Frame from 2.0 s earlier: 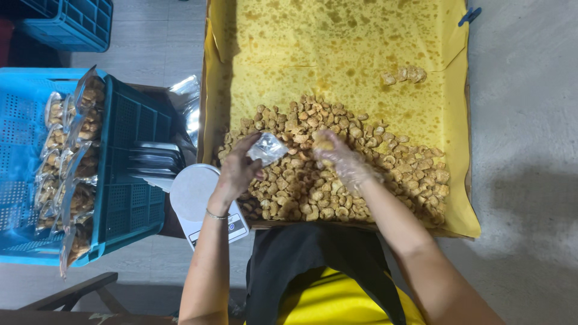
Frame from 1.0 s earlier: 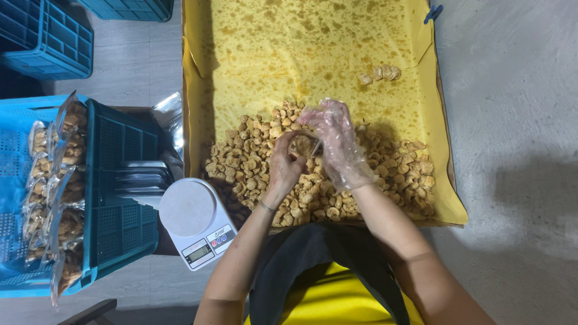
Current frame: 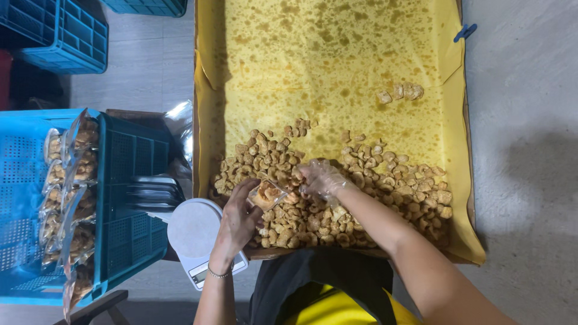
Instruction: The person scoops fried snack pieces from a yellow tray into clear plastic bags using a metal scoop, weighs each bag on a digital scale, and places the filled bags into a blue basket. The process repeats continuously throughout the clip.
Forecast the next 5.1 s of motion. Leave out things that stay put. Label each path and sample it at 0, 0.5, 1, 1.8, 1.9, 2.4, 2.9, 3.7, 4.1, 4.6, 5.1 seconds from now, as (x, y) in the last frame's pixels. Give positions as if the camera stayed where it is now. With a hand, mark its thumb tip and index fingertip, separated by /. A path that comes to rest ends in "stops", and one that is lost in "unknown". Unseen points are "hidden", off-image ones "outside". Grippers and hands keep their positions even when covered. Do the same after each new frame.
clear plastic zip pouch: (269, 194) (265, 192) (324, 173) (327, 169) (332, 172) (303, 173) (295, 172) (290, 169) (318, 172) (332, 170) (302, 181)
handful of fried snack pieces: hidden hidden (359, 156) (349, 163) (341, 168) hidden hidden hidden hidden hidden hidden
left hand: (259, 209)/(257, 181) (256, 209)/(255, 176) (326, 189)/(319, 156) (330, 186)/(324, 149) (329, 184)/(326, 152) (298, 181)/(305, 155) (275, 186)/(290, 155) (275, 181)/(280, 149) (310, 187)/(313, 151) (321, 180)/(330, 153) (288, 194)/(300, 167)
right hand: (298, 187)/(297, 164) (302, 200)/(302, 184) (373, 158)/(355, 136) (365, 138)/(359, 133) (361, 143)/(348, 143) (385, 143)/(375, 138) (369, 162)/(366, 150) (333, 194)/(327, 179) (354, 163)/(348, 149) (370, 136)/(363, 128) (398, 147)/(403, 135)

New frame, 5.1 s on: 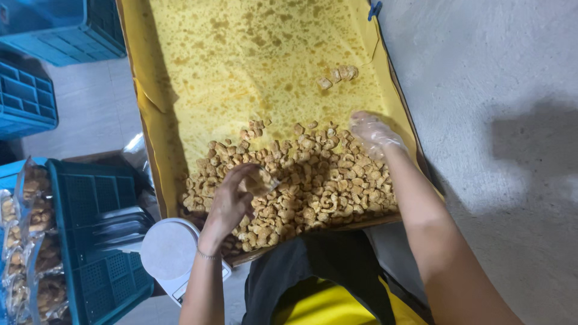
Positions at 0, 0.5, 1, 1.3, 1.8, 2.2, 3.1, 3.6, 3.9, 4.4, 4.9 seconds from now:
clear plastic zip pouch: (261, 181) (247, 180) (262, 170) (268, 170) (242, 204) (226, 217) (262, 174) (267, 187) (248, 199) (229, 223) (244, 198)
left hand: (250, 196)/(256, 169) (235, 198)/(239, 168) (255, 183)/(259, 152) (255, 186)/(262, 155) (231, 221)/(235, 191) (215, 243)/(215, 209) (261, 194)/(260, 161) (259, 191)/(263, 167) (241, 209)/(244, 180) (220, 241)/(219, 211) (234, 211)/(236, 182)
right hand: (350, 130)/(353, 118) (335, 162)/(315, 137) (285, 147)/(277, 138) (283, 148)/(270, 126) (285, 118)/(280, 120) (269, 137)/(245, 127) (260, 185)/(249, 163) (306, 151)/(298, 139) (321, 131)/(315, 120) (288, 157)/(290, 157) (271, 174)/(260, 161)

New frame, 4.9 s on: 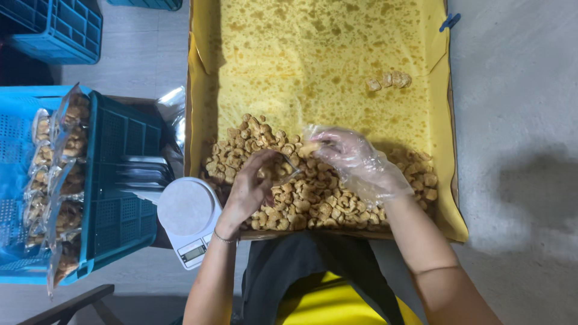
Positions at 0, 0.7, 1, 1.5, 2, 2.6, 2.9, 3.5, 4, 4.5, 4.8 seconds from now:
clear plastic zip pouch: (280, 169) (272, 176) (225, 185) (143, 213) (131, 214) (168, 165) (234, 102) (267, 118) (291, 120) (280, 115) (268, 121)
fried snack piece: (308, 148) (272, 174) (225, 181) hidden hidden hidden hidden hidden hidden hidden hidden
left hand: (267, 179)/(276, 152) (256, 187)/(264, 161) (206, 199)/(207, 167) (118, 230)/(111, 204) (119, 230)/(58, 207) (151, 152)/(144, 153) (187, 77)/(181, 87) (249, 98)/(256, 85) (236, 112)/(239, 73) (267, 113)/(259, 114) (243, 99)/(249, 97)
right hand: (315, 152)/(306, 137) (328, 147)/(322, 135) (312, 148)/(306, 141) (262, 165)/(254, 156) (277, 161)/(271, 150) (276, 177)/(269, 157) (289, 129)/(278, 126) (309, 129)/(291, 119) (315, 127)/(298, 120) (304, 136)/(288, 128) (305, 138)/(289, 133)

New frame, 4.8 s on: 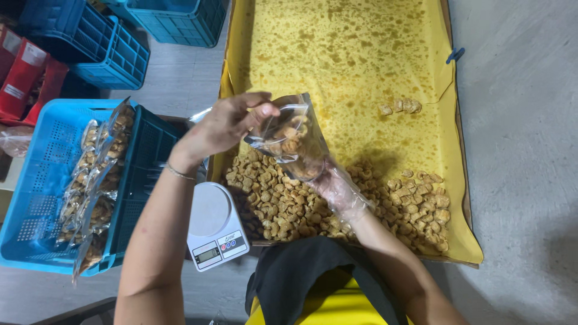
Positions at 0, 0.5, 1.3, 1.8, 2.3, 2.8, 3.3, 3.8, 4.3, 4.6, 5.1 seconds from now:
clear plastic zip pouch: (293, 137) (287, 145) (297, 136) (301, 212) (310, 220) (312, 217) (307, 216) (306, 209) (293, 215) (287, 219) (267, 238)
left hand: (274, 115)/(279, 114) (276, 127)/(279, 122) (282, 118)/(280, 123) (288, 177)/(278, 178) (296, 175)/(296, 181) (304, 167)/(303, 156) (321, 171)/(317, 165) (280, 173)/(269, 171) (287, 170)/(290, 164) (283, 183)/(280, 176) (230, 221)/(240, 195)
right hand: (325, 156)/(309, 151) (321, 162)/(310, 154) (318, 160)/(300, 147) (302, 173)/(296, 163) (311, 176)/(305, 171) (321, 174)/(311, 166) (330, 168)/(327, 172) (325, 166)/(328, 173) (303, 171)/(299, 165) (296, 175)/(290, 170) (267, 190)/(261, 189)

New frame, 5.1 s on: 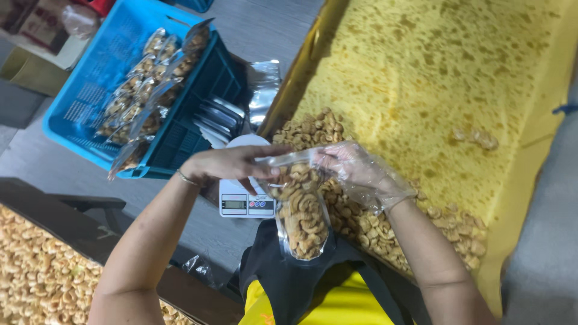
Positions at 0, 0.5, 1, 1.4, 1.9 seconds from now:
clear plastic zip pouch: (299, 204) (68, 127) (118, 162) stops
left hand: (274, 176)/(286, 155) (43, 149)/(40, 115) (108, 180)/(99, 154) (100, 167)/(77, 154) (206, 133)/(213, 143)
right hand: (315, 160)/(307, 157) (91, 104)/(58, 96) (117, 149)/(113, 150) (124, 131)/(111, 129) (245, 113)/(241, 107)

